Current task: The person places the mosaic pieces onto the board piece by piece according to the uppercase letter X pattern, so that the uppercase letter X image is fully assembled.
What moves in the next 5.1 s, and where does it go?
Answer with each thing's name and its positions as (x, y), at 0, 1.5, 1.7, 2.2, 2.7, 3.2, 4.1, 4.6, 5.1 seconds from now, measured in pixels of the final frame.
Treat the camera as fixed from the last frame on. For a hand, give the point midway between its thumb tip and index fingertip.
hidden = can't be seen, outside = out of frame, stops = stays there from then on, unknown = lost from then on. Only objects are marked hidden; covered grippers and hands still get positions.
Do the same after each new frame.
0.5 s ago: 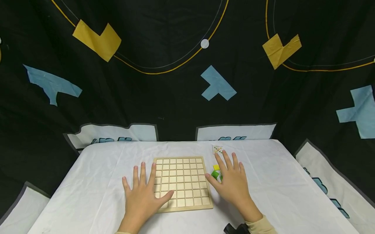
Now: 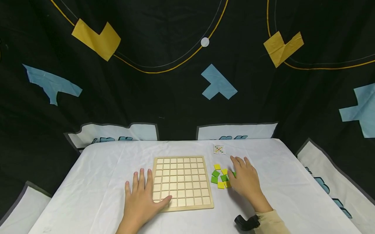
green square tile: (234, 174) (231, 174) (232, 173) (217, 166) (178, 166) (166, 165) stops
left hand: (157, 181) (160, 192) (160, 192) unknown
right hand: (225, 163) (227, 172) (228, 171) (212, 164) (175, 163) (162, 163) (162, 164) (162, 164) (169, 165)

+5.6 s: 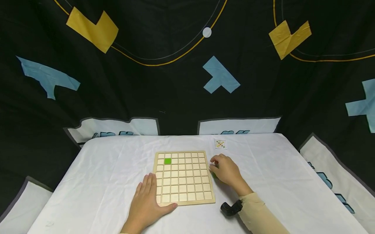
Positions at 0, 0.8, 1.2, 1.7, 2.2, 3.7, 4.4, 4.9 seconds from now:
green square tile: (217, 168) (218, 167) (218, 168) (216, 166) (192, 163) (175, 167) stops
right hand: (204, 164) (213, 168) (214, 168) (212, 164) (188, 161) (178, 166) (225, 173) (230, 175)

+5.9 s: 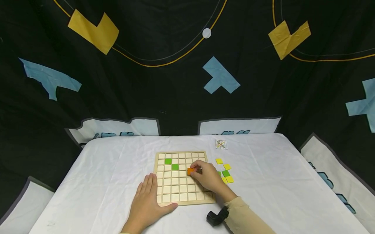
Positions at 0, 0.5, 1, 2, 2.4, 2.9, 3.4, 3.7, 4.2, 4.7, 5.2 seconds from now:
orange square tile: (191, 172) (183, 173) stops
green square tile: (220, 174) (220, 174) (220, 174) (220, 174) (217, 175) (206, 173) (192, 179) stops
right hand: (186, 170) (178, 171) (179, 174) (213, 173) (214, 173) (203, 171) (188, 176) (187, 178) (189, 178) (218, 171) (221, 174)

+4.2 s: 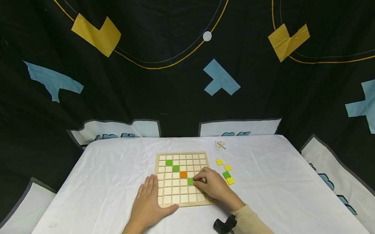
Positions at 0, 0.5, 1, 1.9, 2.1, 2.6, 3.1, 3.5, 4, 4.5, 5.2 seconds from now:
green square tile: (227, 175) (226, 175) (225, 174) (205, 180) (201, 184) (199, 187) stops
right hand: (189, 179) (219, 172) (222, 175) (202, 178) (197, 182) (195, 185) (195, 186) (195, 187) (196, 187) (212, 165) (210, 163)

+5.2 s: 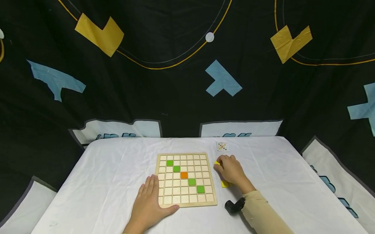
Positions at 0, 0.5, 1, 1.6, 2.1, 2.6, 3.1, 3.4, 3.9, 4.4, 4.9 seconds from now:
yellow square tile: (217, 163) (200, 163) (197, 164) stops
yellow square tile: (229, 169) (229, 169) (229, 169) (229, 169) (229, 169) (229, 169) (227, 168) (214, 168) (193, 169) (190, 169) (190, 169)
right hand: (211, 164) (195, 163) (191, 164) (192, 163) (204, 166) (222, 168) (221, 168) (208, 168) (188, 169) (184, 169) (184, 168)

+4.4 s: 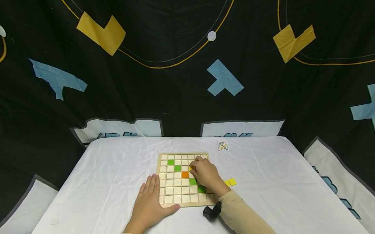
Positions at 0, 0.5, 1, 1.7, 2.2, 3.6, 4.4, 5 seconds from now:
yellow square tile: (227, 183) (227, 183) hidden hidden (224, 183) (177, 183) stops
right hand: (185, 168) (185, 167) (187, 168) (213, 175) (219, 183) (174, 183) (173, 182) (184, 178)

